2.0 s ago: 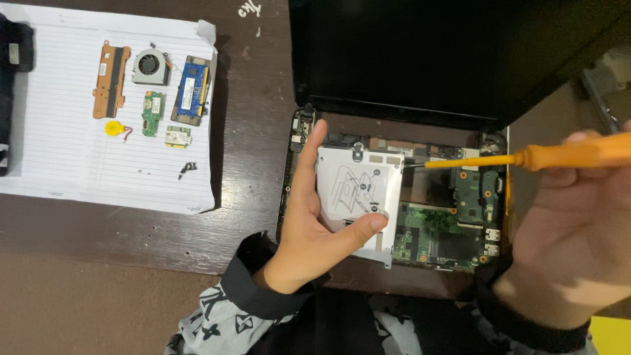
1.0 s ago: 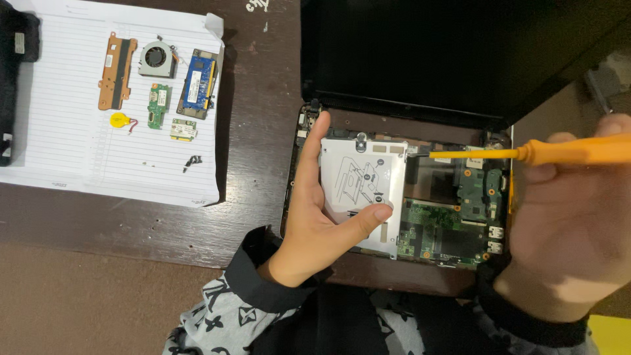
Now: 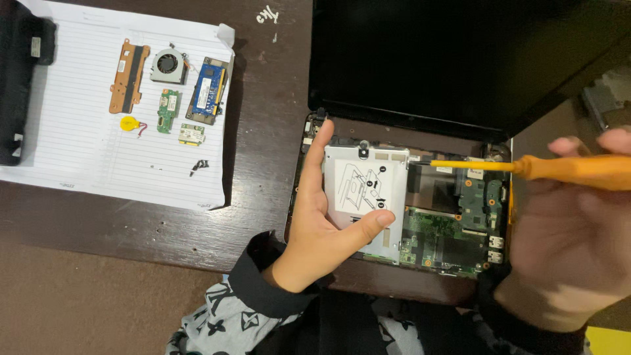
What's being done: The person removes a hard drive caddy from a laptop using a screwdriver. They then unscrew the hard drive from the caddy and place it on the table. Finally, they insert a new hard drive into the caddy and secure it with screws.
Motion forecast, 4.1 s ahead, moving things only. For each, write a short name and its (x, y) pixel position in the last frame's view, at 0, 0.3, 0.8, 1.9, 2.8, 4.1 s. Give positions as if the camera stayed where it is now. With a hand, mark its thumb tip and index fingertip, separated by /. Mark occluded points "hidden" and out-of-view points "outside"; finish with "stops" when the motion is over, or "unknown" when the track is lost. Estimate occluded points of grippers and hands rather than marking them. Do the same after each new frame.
orange screwdriver: (534, 168) (537, 164) (532, 161) (473, 173) (447, 215) (527, 212)
hard drive in metal caddy: (365, 201) (365, 200) (361, 200) (342, 183) (343, 185) (346, 171)
tiny screw: hidden hidden hidden (390, 175) (405, 179) hidden
left hand: (388, 213)/(331, 126) (389, 213)/(330, 126) (385, 211)/(328, 126) (361, 191)/(301, 124) (365, 192)/(303, 123) (355, 195)/(377, 197)
right hand: (602, 200)/(620, 146) (628, 191)/(628, 150) (614, 197)/(629, 149) (516, 178)/(539, 161) (468, 276)/(476, 282) (565, 225)/(590, 209)

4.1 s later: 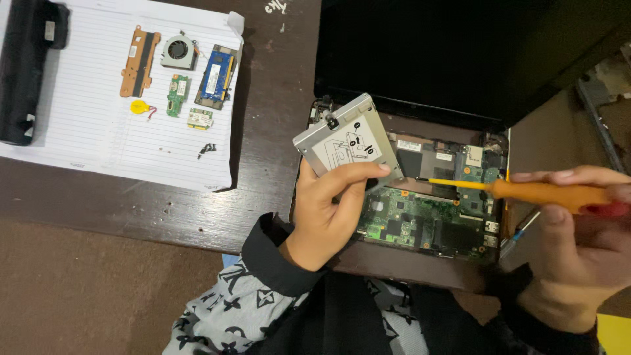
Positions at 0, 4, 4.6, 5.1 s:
orange screwdriver: (523, 191) (508, 176) (486, 185) (496, 171)
hard drive in metal caddy: (352, 150) (215, 190) stops
left hand: (360, 173)/(381, 174) (320, 187)/(315, 147) (367, 199)/(373, 193) (193, 136)/(179, 141)
right hand: (558, 202)/(581, 186) (554, 191)/(541, 170) (541, 191)/(527, 168) (538, 178)/(519, 165)

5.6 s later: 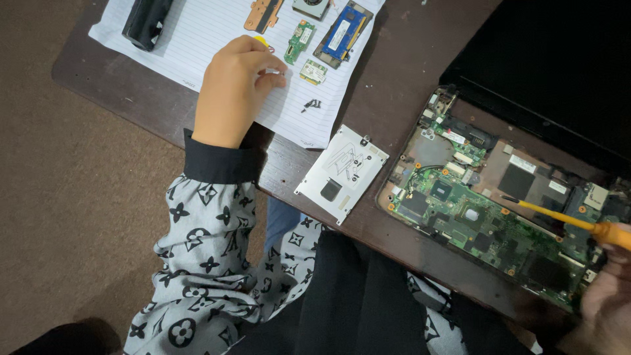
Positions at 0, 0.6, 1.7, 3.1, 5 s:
orange screwdriver: (592, 228) (598, 229) (614, 237) outside outside
hard drive in metal caddy: (342, 175) (342, 175) (333, 197) (487, 194) (499, 198)
left hand: (281, 82)/(283, 75) (278, 82)/(293, 62) (320, 226)/(318, 186) (481, 198)/(485, 175) (493, 202)/(489, 177)
right hand: outside/(617, 236) outside/(627, 239) outside outside outside

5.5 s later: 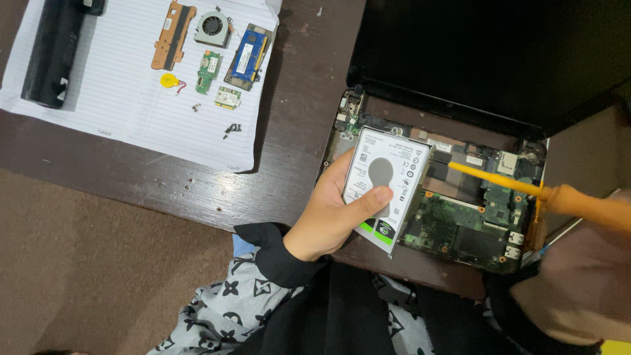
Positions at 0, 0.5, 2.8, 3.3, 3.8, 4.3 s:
orange screwdriver: (557, 198) (555, 200) (558, 179) (558, 177) (559, 176) (574, 177)
right hand: outside/(602, 253) outside (613, 187)/(630, 177) outside outside outside

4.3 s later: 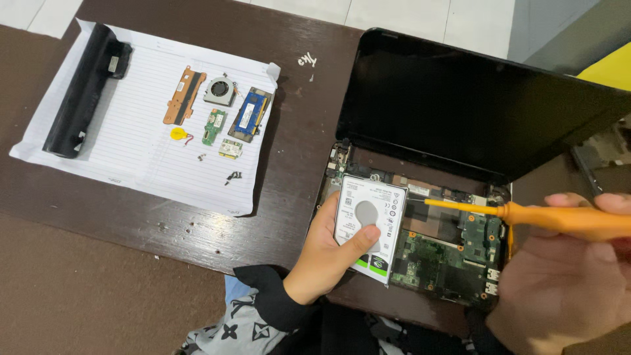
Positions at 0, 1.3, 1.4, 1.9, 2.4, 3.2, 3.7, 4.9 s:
orange screwdriver: (527, 214) (521, 215) (523, 210) (511, 211) (510, 212) (502, 217) (511, 213) (512, 234)
hard drive in metal caddy: (369, 226) (368, 230) (365, 228) (360, 230) (359, 230) (353, 225) (357, 234) (347, 239)
left hand: (374, 229)/(370, 200) (373, 229)/(370, 199) (370, 230)/(368, 200) (363, 231)/(360, 198) (361, 232)/(359, 198) (358, 229)/(355, 201) (362, 238)/(355, 207) (353, 246)/(343, 212)
right hand: (602, 241)/(616, 215) (618, 242)/(607, 220) (614, 240)/(613, 217) (595, 232)/(590, 209) (591, 236)/(582, 203) (574, 257)/(570, 219) (558, 238)/(604, 209) (577, 262)/(616, 234)

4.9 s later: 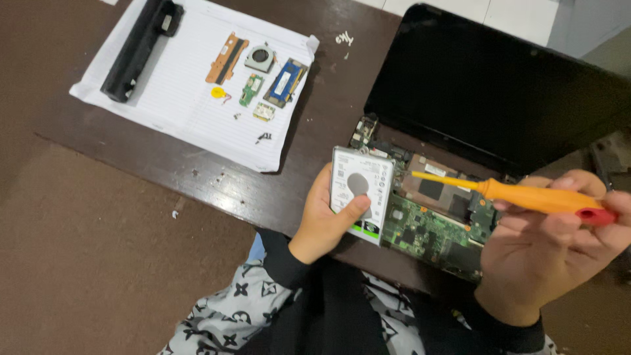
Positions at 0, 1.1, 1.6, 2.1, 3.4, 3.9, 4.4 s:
orange screwdriver: (513, 193) (578, 216) (454, 193) (360, 95) (338, 70) (515, 259) (468, 257)
hard drive in metal caddy: (360, 194) (376, 190) (375, 194) (375, 199) (372, 199) (353, 190) (348, 182)
tiny screw: hidden hidden (416, 176) hidden (237, 117) stops
left hand: (365, 198)/(359, 172) (381, 193)/(378, 167) (375, 199)/(370, 168) (371, 205)/(368, 171) (370, 207)/(370, 179) (355, 188)/(353, 163) (347, 179)/(350, 156)
right hand: (567, 217)/(607, 196) (541, 206)/(541, 206) (420, 186)/(421, 186) (344, 105)/(349, 107) (247, 104)/(250, 96) (531, 248)/(532, 216) (511, 275)/(484, 255)

